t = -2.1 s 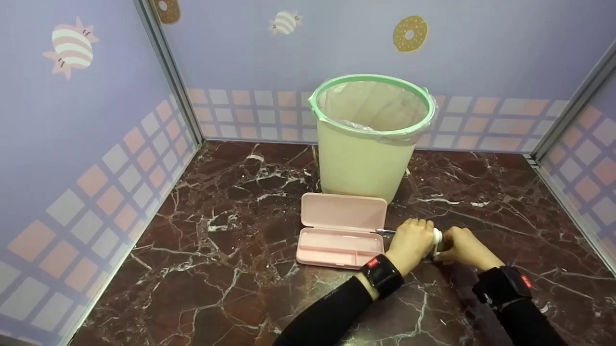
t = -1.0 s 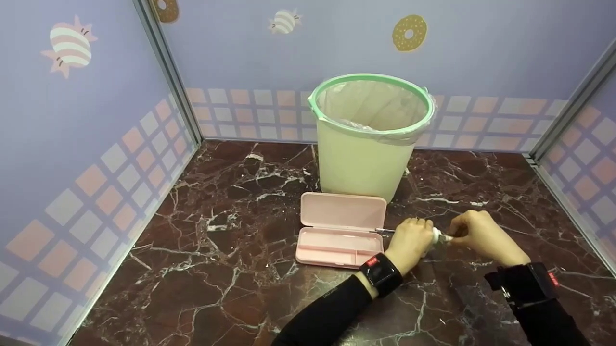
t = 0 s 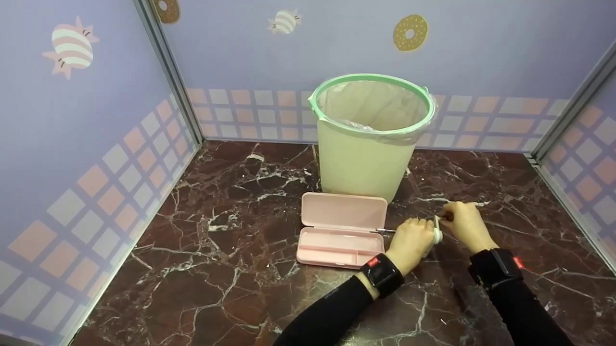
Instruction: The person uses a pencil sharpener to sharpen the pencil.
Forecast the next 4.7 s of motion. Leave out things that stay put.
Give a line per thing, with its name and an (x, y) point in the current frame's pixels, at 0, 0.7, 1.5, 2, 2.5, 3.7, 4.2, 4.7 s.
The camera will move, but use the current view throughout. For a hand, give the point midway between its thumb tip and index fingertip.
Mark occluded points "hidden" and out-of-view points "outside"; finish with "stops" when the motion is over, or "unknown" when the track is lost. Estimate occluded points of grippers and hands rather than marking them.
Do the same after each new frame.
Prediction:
right hand: (437, 216) (430, 244) (445, 255) (446, 237) (441, 217) (433, 245) (441, 257) (447, 249)

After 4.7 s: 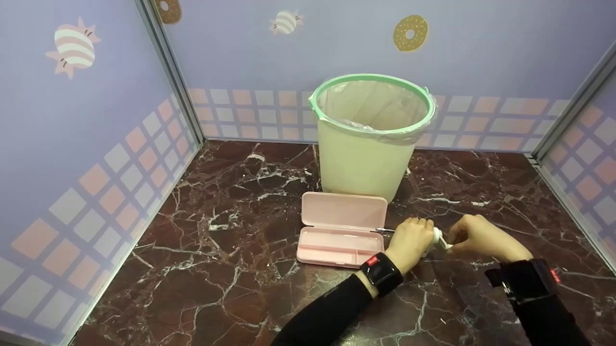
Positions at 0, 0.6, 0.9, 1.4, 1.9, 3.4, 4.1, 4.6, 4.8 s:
right hand: (447, 248) (444, 226) (442, 218) (435, 217) (433, 232) (445, 252) (444, 224) (439, 214) (436, 216)

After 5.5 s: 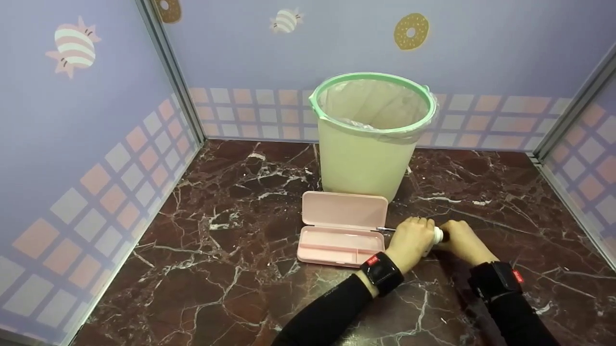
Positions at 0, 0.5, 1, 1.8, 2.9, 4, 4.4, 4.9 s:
white hand-crank pencil sharpener: (430, 237) (431, 238) (430, 239) (421, 239) (417, 237) stops
dark pencil: (388, 229) (388, 229) (387, 229) (396, 231) (386, 230) (383, 230) (368, 225) (356, 216)
left hand: (423, 225) (423, 225) (422, 226) (403, 226) (391, 223) (383, 219) (358, 218) (348, 215)
right hand: (431, 240) (431, 245) (431, 245) (429, 241) (407, 230) stops

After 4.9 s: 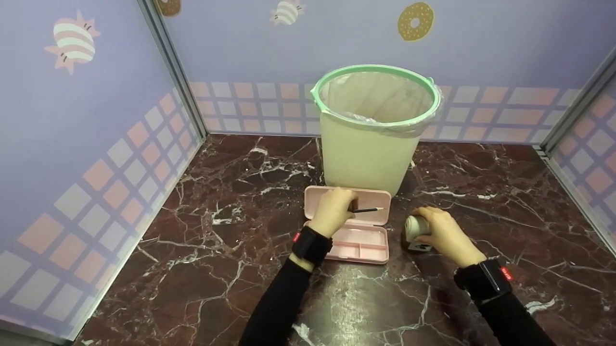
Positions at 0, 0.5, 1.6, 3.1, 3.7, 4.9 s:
dark pencil: (359, 210) (351, 213) (335, 234) (297, 226) stops
pink pencil case: (346, 224) (346, 224) (346, 224) (305, 216) stops
left hand: (351, 209) (343, 212) (319, 224) (270, 229) (284, 219) (390, 226)
right hand: (410, 224) (410, 224) (380, 241) (336, 238) (355, 230) (413, 223)

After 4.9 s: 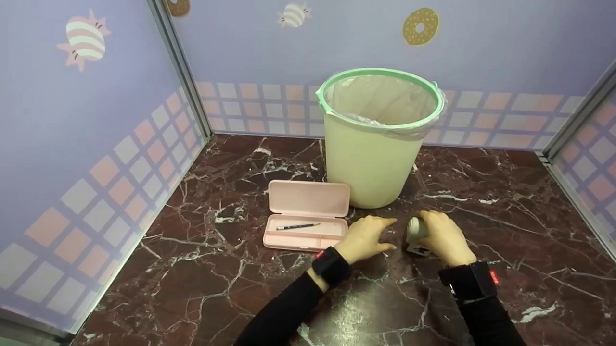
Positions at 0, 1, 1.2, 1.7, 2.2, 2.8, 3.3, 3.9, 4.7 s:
white hand-crank pencil sharpener: (420, 235) (405, 221) (404, 220) (402, 233) (400, 225) (398, 218) (395, 215) (375, 205) (379, 210)
clear shavings drawer: hidden hidden hidden hidden hidden hidden hidden (408, 215) (426, 99)
left hand: (392, 228) (393, 222) (392, 221) (392, 228) (386, 224) (386, 222) (383, 219) (365, 210) (367, 214)
right hand: (414, 226) (408, 205) (409, 200) (398, 229) (400, 221) (397, 215) (396, 222) (416, 212) (431, 101)

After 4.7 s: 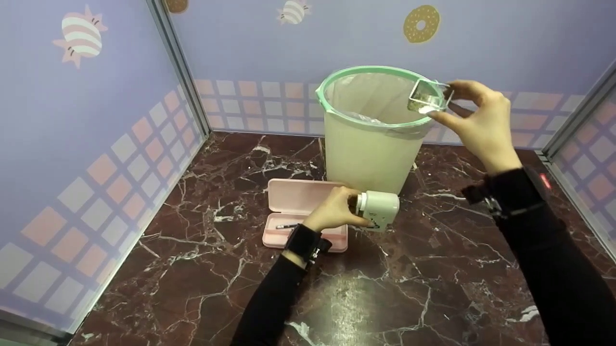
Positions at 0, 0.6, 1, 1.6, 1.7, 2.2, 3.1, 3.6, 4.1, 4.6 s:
white hand-crank pencil sharpener: (379, 210) (380, 210) (380, 210) (378, 207) (377, 205) (375, 202) (371, 200) (381, 205) (386, 206) hidden
clear shavings drawer: (427, 98) (410, 99) (404, 99) (421, 88) (424, 90) (433, 140) (400, 208) (394, 216) (393, 223) hidden
right hand: (432, 100) (404, 92) (400, 99) (425, 88) (429, 91) (438, 141) (404, 205) (396, 209) (392, 211) unknown

